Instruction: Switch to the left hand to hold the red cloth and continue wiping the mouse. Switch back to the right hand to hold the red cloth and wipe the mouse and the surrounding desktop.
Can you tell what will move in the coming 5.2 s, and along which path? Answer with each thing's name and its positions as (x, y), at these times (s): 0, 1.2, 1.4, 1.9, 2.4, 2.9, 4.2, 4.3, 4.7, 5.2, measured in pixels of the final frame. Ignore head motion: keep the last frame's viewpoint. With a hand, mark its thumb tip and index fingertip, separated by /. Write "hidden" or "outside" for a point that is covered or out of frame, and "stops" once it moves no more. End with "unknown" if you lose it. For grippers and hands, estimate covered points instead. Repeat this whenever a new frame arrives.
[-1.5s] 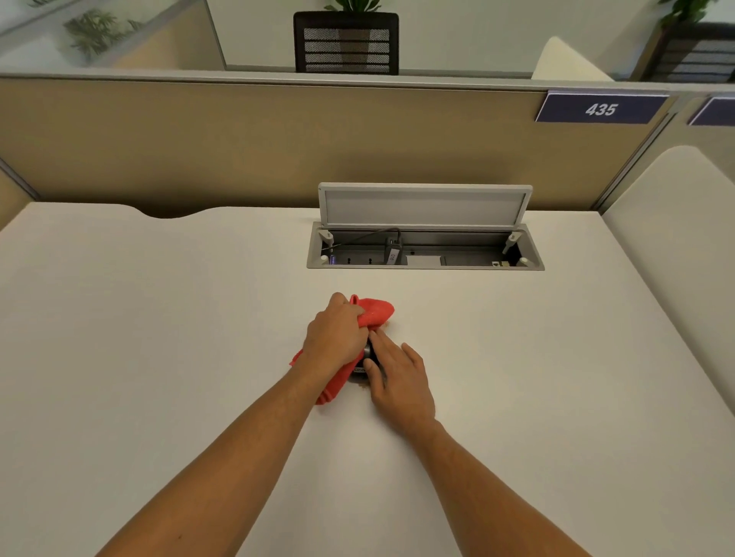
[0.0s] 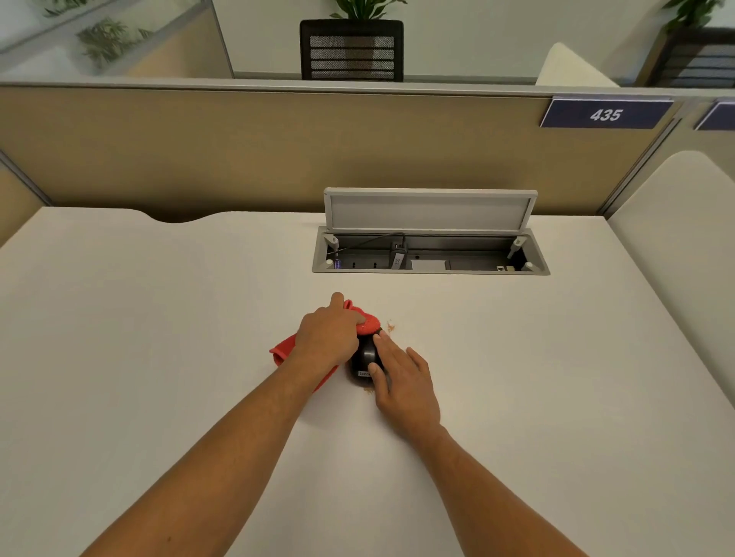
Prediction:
red cloth: (322, 341) (317, 401) (314, 386) (323, 374) (323, 411) (323, 422) (406, 413) (415, 411) (432, 402) (436, 381)
left hand: (356, 333)/(363, 312) (352, 354)/(355, 362) (338, 344)/(354, 333) (351, 336)/(365, 325) (356, 363)/(368, 357) (349, 383)/(364, 357) (386, 356)/(384, 347) (366, 357)/(360, 335) (365, 372)/(352, 337) (354, 357)/(346, 330)
right hand: (375, 364)/(375, 335) (376, 365)/(375, 336) (377, 364)/(376, 335) (376, 364)/(376, 335) (376, 364)/(375, 335) (376, 364)/(377, 332) (410, 377)/(420, 347) (419, 376)/(437, 339) (436, 371)/(460, 333) (439, 345)/(442, 308)

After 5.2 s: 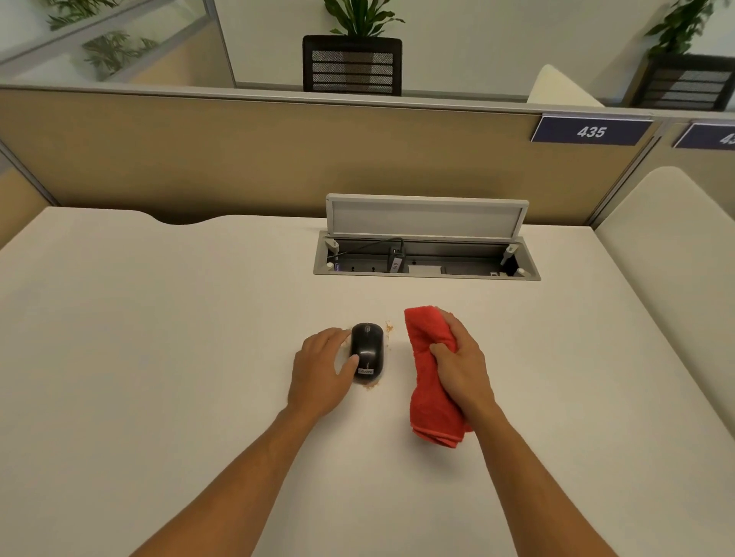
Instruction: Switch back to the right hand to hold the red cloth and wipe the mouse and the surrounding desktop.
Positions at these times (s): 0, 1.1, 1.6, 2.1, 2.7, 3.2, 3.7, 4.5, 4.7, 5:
red cloth: (433, 377) (420, 374) (422, 406) (428, 406) (428, 400) (429, 412) (413, 363) (417, 358) (406, 358) (413, 372)
right hand: (436, 343)/(440, 307) (385, 339)/(374, 321) (387, 365)/(368, 348) (393, 380)/(378, 370) (395, 381)/(380, 369) (396, 373)/(375, 357) (381, 327)/(371, 305) (382, 325)/(374, 306) (371, 325)/(363, 309) (379, 337)/(368, 319)

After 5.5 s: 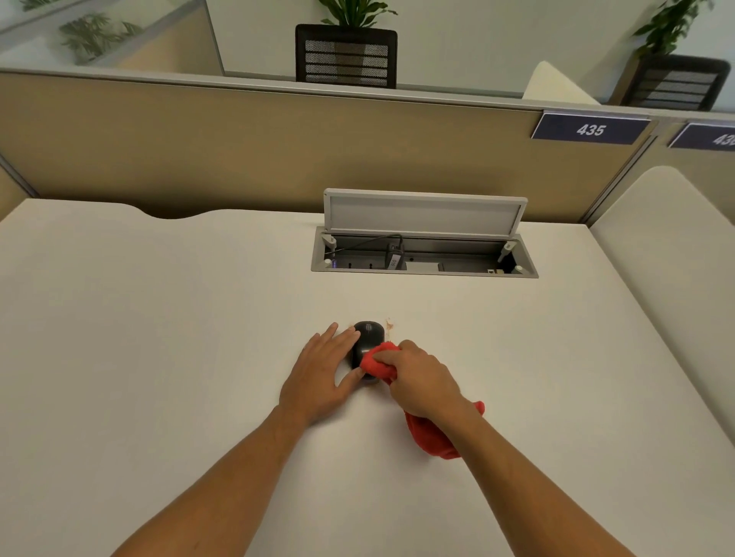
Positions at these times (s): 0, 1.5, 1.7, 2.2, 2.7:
red cloth: (423, 416) (443, 402) (471, 386) (510, 348) (516, 345)
left hand: (364, 366)/(356, 330) (338, 349)/(338, 325) stops
right hand: (387, 372)/(367, 356) (425, 366)/(451, 324) (455, 344)/(465, 344) (497, 310)/(507, 307) (518, 310)/(543, 293)

